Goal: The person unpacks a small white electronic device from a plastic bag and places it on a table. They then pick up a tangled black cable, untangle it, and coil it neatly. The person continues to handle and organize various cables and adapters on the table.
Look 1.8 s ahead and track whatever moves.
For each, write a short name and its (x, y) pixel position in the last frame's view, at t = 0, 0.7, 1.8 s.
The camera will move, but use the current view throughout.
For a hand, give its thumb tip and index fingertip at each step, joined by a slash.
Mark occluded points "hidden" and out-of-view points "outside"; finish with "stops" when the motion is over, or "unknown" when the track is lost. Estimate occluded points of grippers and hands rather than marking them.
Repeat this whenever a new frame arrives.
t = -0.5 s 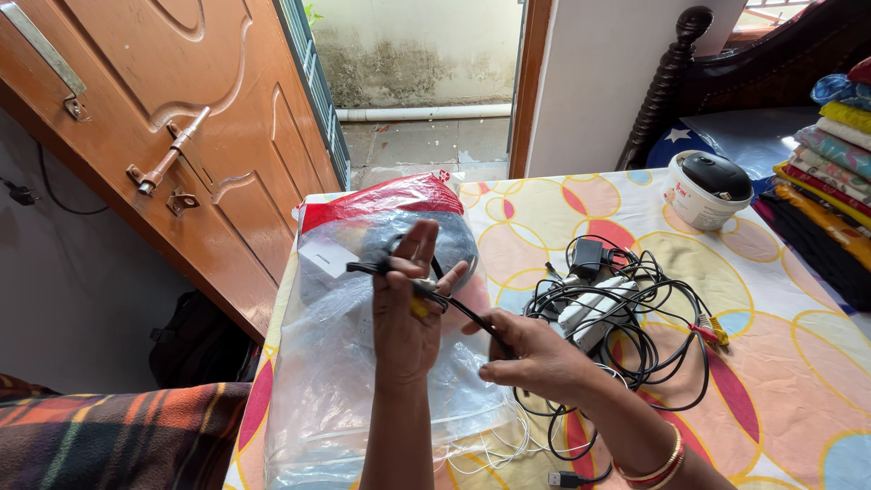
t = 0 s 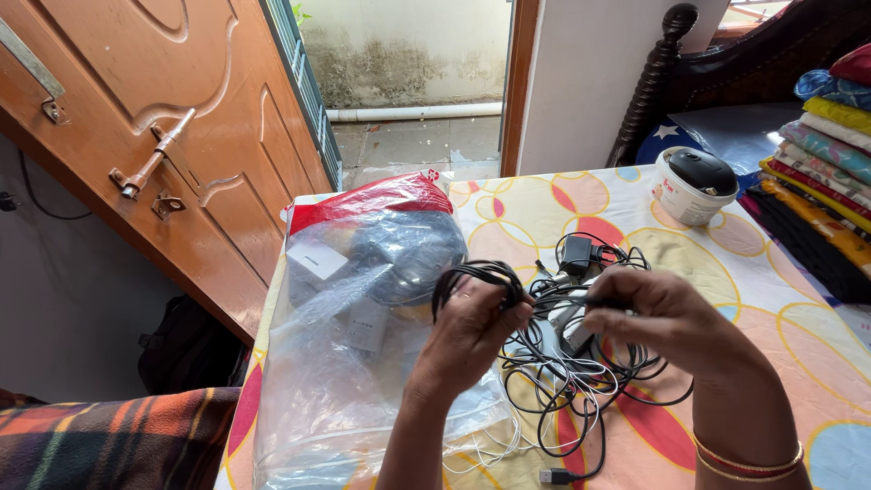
black AV cable with yellow and red plugs: (490, 282) (441, 283) (550, 341)
left hand: (528, 310)/(517, 306) (388, 293)/(417, 272) (548, 392)/(555, 380)
right hand: (598, 322)/(590, 318) (503, 326)/(487, 310) (574, 265)/(555, 276)

